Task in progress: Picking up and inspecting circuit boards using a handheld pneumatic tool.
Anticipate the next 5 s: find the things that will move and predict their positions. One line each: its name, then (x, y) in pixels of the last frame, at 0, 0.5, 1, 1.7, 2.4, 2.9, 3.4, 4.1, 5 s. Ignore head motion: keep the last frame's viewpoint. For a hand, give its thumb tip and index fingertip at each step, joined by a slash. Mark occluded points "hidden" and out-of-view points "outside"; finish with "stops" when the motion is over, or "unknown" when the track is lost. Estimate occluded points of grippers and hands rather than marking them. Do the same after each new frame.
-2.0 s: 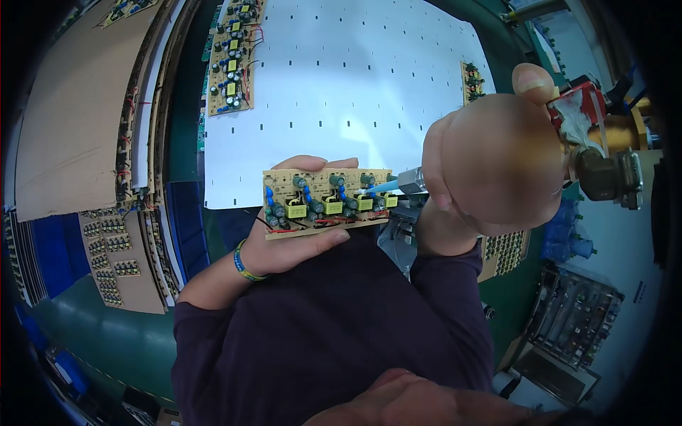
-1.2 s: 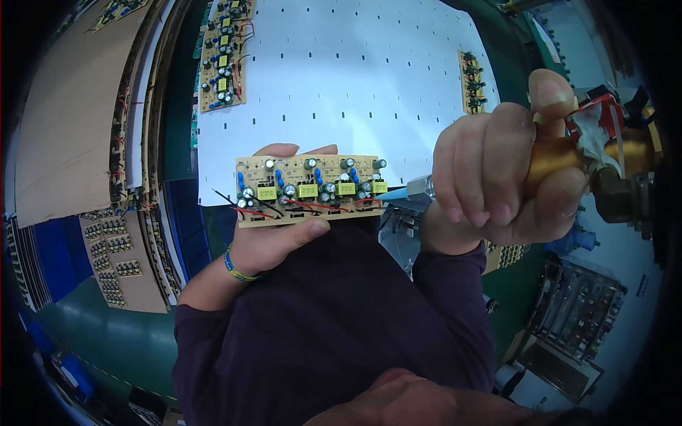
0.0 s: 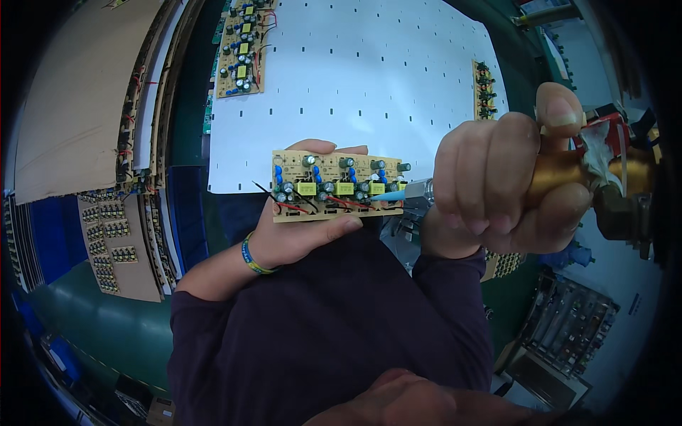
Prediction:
gold pneumatic glue dispenser with blue nozzle: (548, 176) (555, 176) (548, 172) (543, 157) (542, 177) (536, 183) (542, 178) (550, 173) (536, 153)
right hand: (583, 212)/(550, 86) (592, 213)/(556, 57) (587, 210)/(555, 73) (584, 202)/(549, 57) (584, 218)/(557, 60) (575, 223)/(545, 86) (584, 231)/(547, 37) (595, 226)/(565, 47) (592, 200)/(540, 21)

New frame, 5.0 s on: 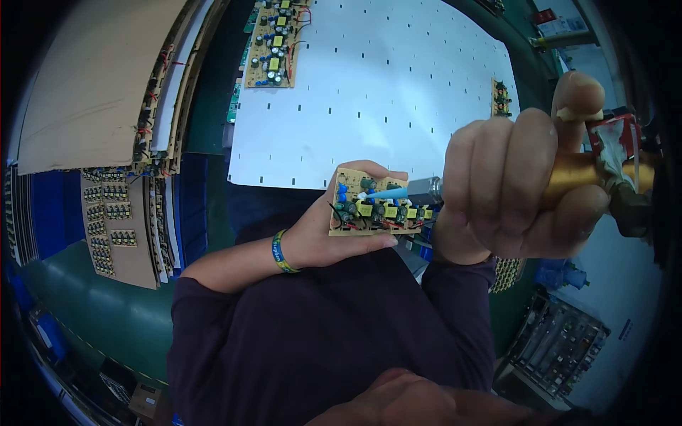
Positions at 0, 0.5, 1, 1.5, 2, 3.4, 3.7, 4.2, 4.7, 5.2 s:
gold pneumatic glue dispenser with blue nozzle: (563, 176) (569, 192) (562, 199) (562, 201) (560, 211) (556, 174) (551, 175) (556, 186) (556, 188) (546, 175)
tan circuit board with yellow transformers: (380, 206) (379, 202) (384, 205) (380, 201) (381, 202) outside outside outside stops
tan circuit board with yellow transformers: (273, 53) (273, 53) (273, 53) (273, 53) (273, 53) (273, 53) (273, 53) (306, 24) (287, 35) hidden
right hand: (602, 218)/(579, 69) (608, 238)/(601, 78) (594, 255)/(591, 103) (594, 256)/(596, 104) (586, 276)/(599, 154) (558, 182)/(552, 113) (553, 181)/(547, 115) (558, 193)/(551, 117) (565, 196)/(553, 125) (549, 175)/(541, 123)

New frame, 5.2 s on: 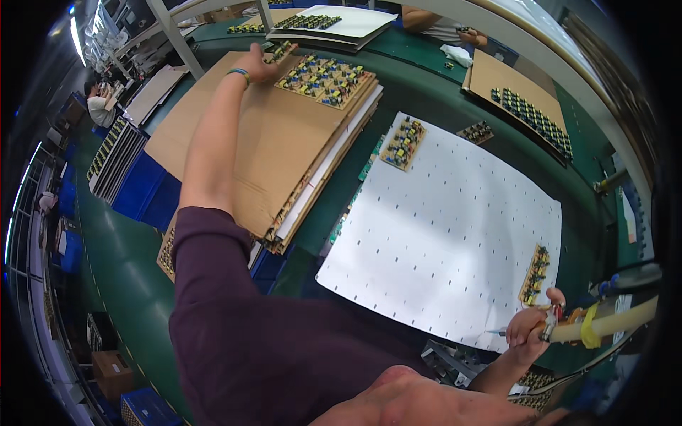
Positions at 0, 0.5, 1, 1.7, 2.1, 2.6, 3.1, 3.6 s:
gold pneumatic glue dispenser with blue nozzle: (541, 331) (542, 339) (541, 337) (542, 336) (541, 350) (534, 360) (530, 359) (511, 353)
tan circuit board with yellow transformers: (475, 133) (475, 133) (475, 133) (501, 136) (543, 173) (479, 248) (486, 236) (396, 291)
left hand: (276, 67)/(259, 53) (288, 70)/(272, 54) (488, 107)/(475, 97) (498, 140)/(491, 120) (537, 171)/(532, 132) (492, 254)/(494, 218) (479, 260)/(490, 207) (386, 314)/(403, 256)
right hand: (540, 331)/(553, 287) (539, 341)/(554, 295) (533, 336)/(547, 301) (527, 340)/(550, 308) (537, 355)/(551, 310) (530, 367)/(542, 317) (525, 373)/(539, 315) (499, 361)/(507, 307)

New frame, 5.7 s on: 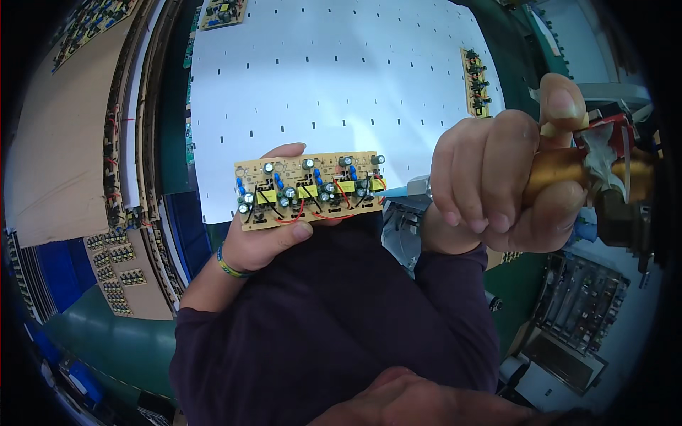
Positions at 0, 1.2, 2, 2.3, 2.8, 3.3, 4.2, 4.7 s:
gold pneumatic glue dispenser with blue nozzle: hidden (553, 168) (549, 175) (538, 183) (540, 183) (542, 214) (541, 213) (541, 218)
tan circuit board with yellow transformers: (310, 190) (315, 209) (330, 214) (331, 215) (331, 214) (335, 212) stops
left hand: (311, 224)/(299, 147) (315, 252)/(303, 170) (329, 254)/(326, 174) (331, 254)/(328, 174) (331, 252)/(327, 172) (341, 249)/(333, 171) (346, 249)/(335, 169) (343, 247)/(329, 166)

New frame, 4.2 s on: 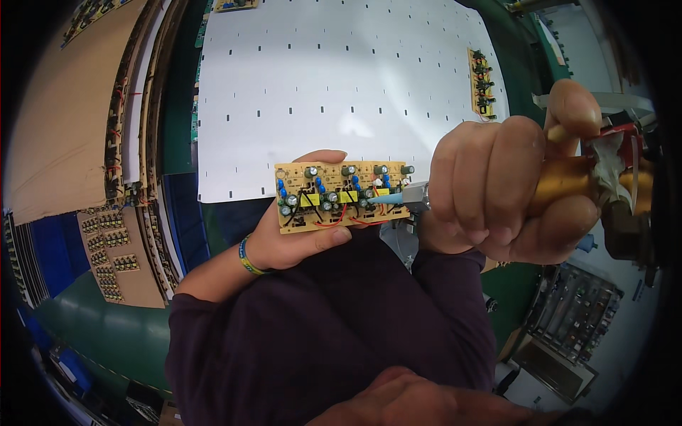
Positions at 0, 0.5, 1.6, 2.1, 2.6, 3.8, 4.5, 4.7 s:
gold pneumatic glue dispenser with blue nozzle: (554, 183) (554, 190) (546, 185) (551, 183) (536, 216) (535, 223) (550, 210) (539, 218)
tan circuit board with yellow transformers: (344, 196) (340, 194) (356, 209) (354, 203) (360, 207) (358, 207) (369, 216) (371, 219)
left hand: (350, 233)/(342, 153) (347, 231)/(337, 149) (356, 248)/(358, 168) (358, 245)/(356, 166) (365, 246)/(365, 173) (364, 249)/(362, 169) (370, 253)/(374, 183) (372, 255)/(380, 189)
right hand: (589, 222)/(557, 58) (584, 234)/(561, 91) (585, 228)/(555, 77) (586, 225)/(556, 54) (563, 261)/(557, 91) (564, 268)/(556, 127) (588, 258)/(579, 74) (575, 266)/(566, 107)

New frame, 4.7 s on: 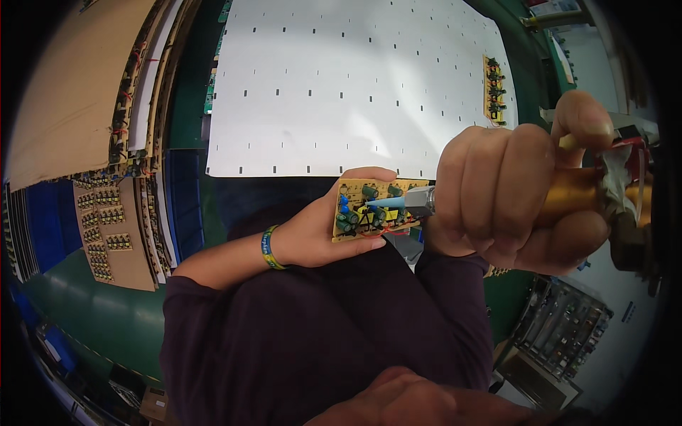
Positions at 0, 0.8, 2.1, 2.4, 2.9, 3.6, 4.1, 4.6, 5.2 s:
gold pneumatic glue dispenser with blue nozzle: (563, 194) (573, 205) (550, 234) (554, 235) (566, 228) (568, 174) (552, 163) (554, 169) (555, 178)
right hand: (593, 242)/(584, 97) (595, 256)/(590, 89) (586, 282)/(576, 99) (587, 281)/(577, 115) (593, 273)/(582, 87) (581, 193)/(565, 112) (555, 164)/(552, 111) (559, 176)/(550, 114) (560, 186)/(545, 119)

